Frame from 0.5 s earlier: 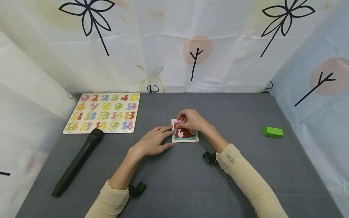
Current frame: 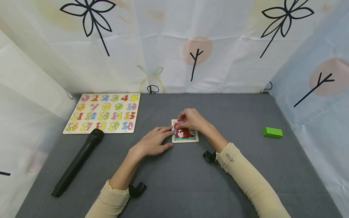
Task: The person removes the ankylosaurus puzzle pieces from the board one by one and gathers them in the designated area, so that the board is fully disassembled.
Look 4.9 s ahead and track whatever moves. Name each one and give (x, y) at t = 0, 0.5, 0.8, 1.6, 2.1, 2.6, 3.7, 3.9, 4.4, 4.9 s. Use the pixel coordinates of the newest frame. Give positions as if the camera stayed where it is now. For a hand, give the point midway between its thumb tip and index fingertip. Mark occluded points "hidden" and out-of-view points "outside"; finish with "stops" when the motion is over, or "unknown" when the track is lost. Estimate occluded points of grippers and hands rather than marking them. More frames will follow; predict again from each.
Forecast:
purple and brown corner puzzle piece: (178, 124) (178, 124) (178, 124) (178, 124) (177, 123) (178, 123) (205, 118) stops
right hand: (176, 125) (177, 125) (177, 125) (175, 125) (175, 125) (176, 123) (204, 116) stops

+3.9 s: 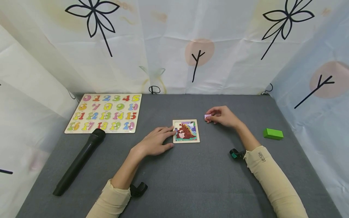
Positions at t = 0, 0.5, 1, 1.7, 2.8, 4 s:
right hand: (207, 117) (206, 118) (207, 117) (200, 118) (179, 125) (180, 126)

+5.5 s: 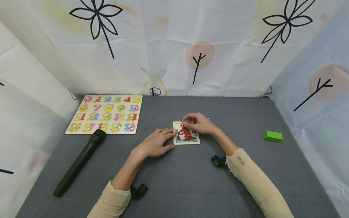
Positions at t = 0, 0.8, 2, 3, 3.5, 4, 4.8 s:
purple and brown spiked edge puzzle piece: (186, 125) (195, 122) (215, 120) (215, 120) hidden hidden (217, 121)
right hand: (182, 124) (193, 120) (214, 119) (213, 118) (208, 119) (198, 124) (189, 128)

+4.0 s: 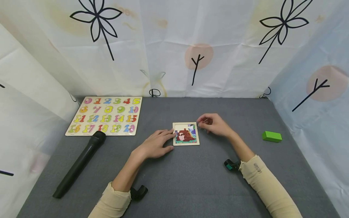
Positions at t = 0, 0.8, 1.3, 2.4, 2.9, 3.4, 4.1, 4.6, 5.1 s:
purple, white and green corner puzzle piece: (192, 127) (192, 127) (192, 127) (192, 125) (195, 125) (207, 122) (222, 121) stops
right hand: (198, 125) (189, 129) (188, 130) (189, 127) (193, 124) (206, 121) (221, 119) stops

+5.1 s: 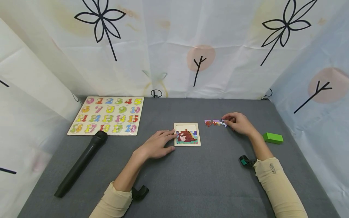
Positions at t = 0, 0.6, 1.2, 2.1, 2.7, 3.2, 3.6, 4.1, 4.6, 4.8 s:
blue and pink edge puzzle piece: (180, 135) (180, 135) (180, 135) (180, 135) (180, 135) (178, 133) (178, 133) (180, 132) (186, 132) (191, 131)
right hand: (224, 121) (223, 121) (215, 122) (192, 128) (179, 131) (177, 133) (177, 134) (177, 133) (183, 132) (188, 131)

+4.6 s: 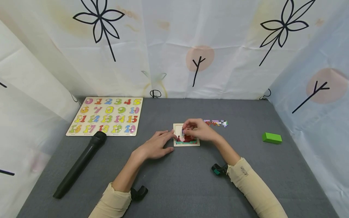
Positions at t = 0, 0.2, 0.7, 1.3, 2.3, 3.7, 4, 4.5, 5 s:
blue and pink edge puzzle piece: (185, 133) (190, 131) (204, 130) (206, 131) (207, 131) hidden hidden hidden hidden
right hand: (182, 132) (188, 131) (202, 129) (205, 129) (206, 129) (191, 131) (186, 132) (184, 134) (184, 135)

